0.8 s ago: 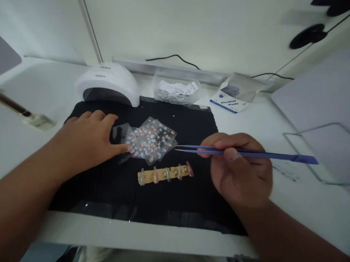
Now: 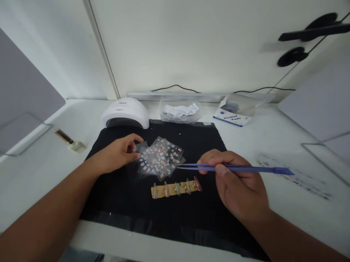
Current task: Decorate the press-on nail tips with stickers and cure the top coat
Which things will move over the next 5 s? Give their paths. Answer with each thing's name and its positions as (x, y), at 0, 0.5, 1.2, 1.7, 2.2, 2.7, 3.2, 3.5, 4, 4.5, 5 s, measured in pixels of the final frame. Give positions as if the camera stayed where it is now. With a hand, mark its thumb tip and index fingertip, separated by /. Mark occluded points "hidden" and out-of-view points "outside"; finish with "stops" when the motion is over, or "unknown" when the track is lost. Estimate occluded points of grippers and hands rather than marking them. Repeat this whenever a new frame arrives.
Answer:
purple tweezers: (235, 169) hidden (246, 241) (232, 229) (230, 227) (236, 213) (232, 204) (231, 204) (230, 205) (230, 207) (229, 219)
clear, nearly empty sticker sheet: (142, 151) (166, 191) (168, 203) (172, 205) (170, 208) (172, 205) (174, 219) (174, 219) (173, 222) (164, 224) (163, 223)
left hand: (142, 154)/(144, 144) (149, 175)/(161, 155) (164, 195)/(173, 180) (169, 196)/(173, 183) (164, 194)/(168, 187) (167, 197)/(169, 195) (171, 207)/(171, 205) (170, 208)/(171, 206) (170, 208)/(171, 208) (168, 200)/(171, 199) (167, 195)/(169, 209)

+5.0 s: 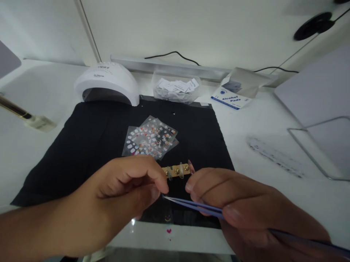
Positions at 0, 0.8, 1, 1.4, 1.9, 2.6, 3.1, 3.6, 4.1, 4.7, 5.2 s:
purple tweezers: (257, 227) (257, 211) (256, 201) (255, 221) (243, 175) (222, 164) (249, 186) (257, 181) (249, 176) (255, 179) (254, 178)
clear, nearly empty sticker sheet: (154, 221) (152, 222) (153, 220) (153, 221) (155, 216) (156, 213) (157, 211) (161, 208) (164, 209) stops
left hand: (161, 184)/(163, 202) (161, 185)/(162, 190) (162, 187)/(163, 192) (161, 188)/(161, 192) (158, 180)/(162, 194) (159, 181)/(160, 188) (152, 177)/(168, 191) (153, 180)/(172, 185) (157, 179)/(174, 189) (160, 182)/(175, 192) (158, 185)/(178, 192)
right hand: (246, 230)/(226, 217) (244, 211)/(218, 203) (240, 204)/(220, 192) (245, 222)/(221, 210) (229, 170)/(216, 175) (216, 154)/(207, 160) (237, 188)/(215, 187) (238, 178)/(222, 181) (238, 166)/(227, 177) (243, 172)/(233, 181) (243, 168)/(231, 178)

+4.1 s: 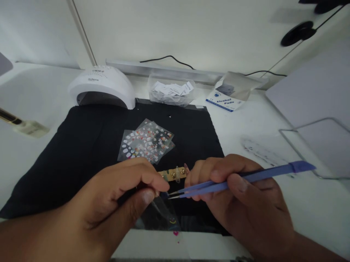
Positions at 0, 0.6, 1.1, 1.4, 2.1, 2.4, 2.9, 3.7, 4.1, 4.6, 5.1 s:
purple tweezers: (241, 180) (246, 183) (246, 182) (243, 182) (255, 197) (260, 198) (261, 200) (265, 200) (239, 180) (230, 178) (217, 175)
clear, nearly empty sticker sheet: (159, 216) (161, 217) (161, 216) (161, 217) (165, 223) (169, 223) (175, 217) (176, 217) (176, 215) (174, 215) (172, 215)
left hand: (151, 184)/(169, 194) (155, 188)/(170, 198) (153, 191)/(173, 198) (151, 192)/(170, 197) (149, 192)/(170, 197) (151, 194)/(172, 194) (153, 197)/(170, 195) (151, 199)/(169, 199) (152, 198)/(169, 198) (149, 197)/(165, 191) (153, 199)/(164, 192)
right hand: (230, 170)/(220, 181) (236, 177)/(226, 186) (235, 173)/(224, 183) (235, 172)/(223, 183) (244, 196)/(227, 198) (249, 195)/(230, 198) (253, 197)/(234, 198) (250, 193)/(238, 195) (224, 168)/(220, 176) (221, 165)/(216, 170) (213, 161)/(208, 168)

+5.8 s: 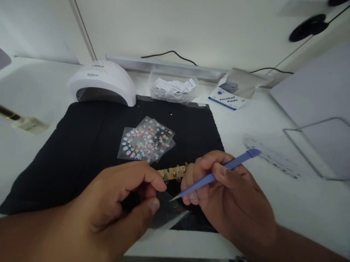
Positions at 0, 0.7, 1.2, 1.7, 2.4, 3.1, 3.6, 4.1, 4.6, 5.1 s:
purple tweezers: (215, 175) (277, 199) hidden (274, 211) (247, 202) (242, 186) (230, 181) (220, 175) (217, 173) (216, 172)
clear, nearly empty sticker sheet: (165, 213) (119, 141) (115, 136) stops
left hand: (153, 198)/(165, 198) (114, 118)/(110, 104) (156, 195)/(158, 194) (153, 186)/(145, 200) (145, 194)/(146, 208) (139, 177)/(145, 168) (149, 183)/(154, 170) (150, 181)/(150, 177) (151, 179)/(149, 180) (150, 180)/(149, 180)
right hand: (213, 162)/(209, 165) (261, 184)/(244, 189) unknown

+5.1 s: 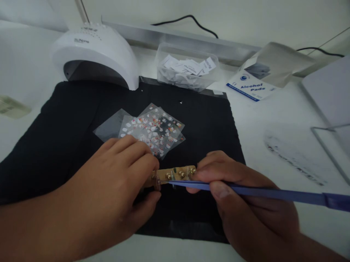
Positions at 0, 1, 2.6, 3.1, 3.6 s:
purple tweezers: (257, 192) (264, 202) (293, 219) hidden hidden
clear, nearly empty sticker sheet: (110, 126) (110, 126) (110, 126) (119, 121) (121, 122)
left hand: (154, 183)/(152, 184) (154, 183)/(152, 184) (130, 143)/(135, 118) (130, 138)/(116, 110) (127, 138)/(124, 106)
right hand: (210, 180)/(196, 180) (206, 186)/(194, 183) (224, 202)/(221, 196) (255, 196)/(254, 192) (263, 202)/(260, 207)

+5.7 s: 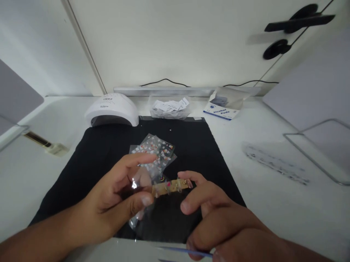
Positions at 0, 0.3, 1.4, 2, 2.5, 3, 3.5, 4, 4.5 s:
purple tweezers: hidden (199, 246) (230, 198) (227, 206) (226, 207) (227, 208) (224, 208) (220, 209) (218, 222)
clear, nearly empty sticker sheet: (155, 200) (158, 200) (159, 214) (159, 214) (159, 214) (160, 214) (161, 215) (162, 213) (165, 210)
left hand: (149, 196)/(154, 158) (150, 198)/(159, 173) (155, 201)/(158, 203) (156, 202)/(160, 205) (156, 204)/(160, 205) (156, 206)/(161, 208) (156, 207)/(161, 210) (157, 207)/(159, 208) (155, 209)/(163, 202)

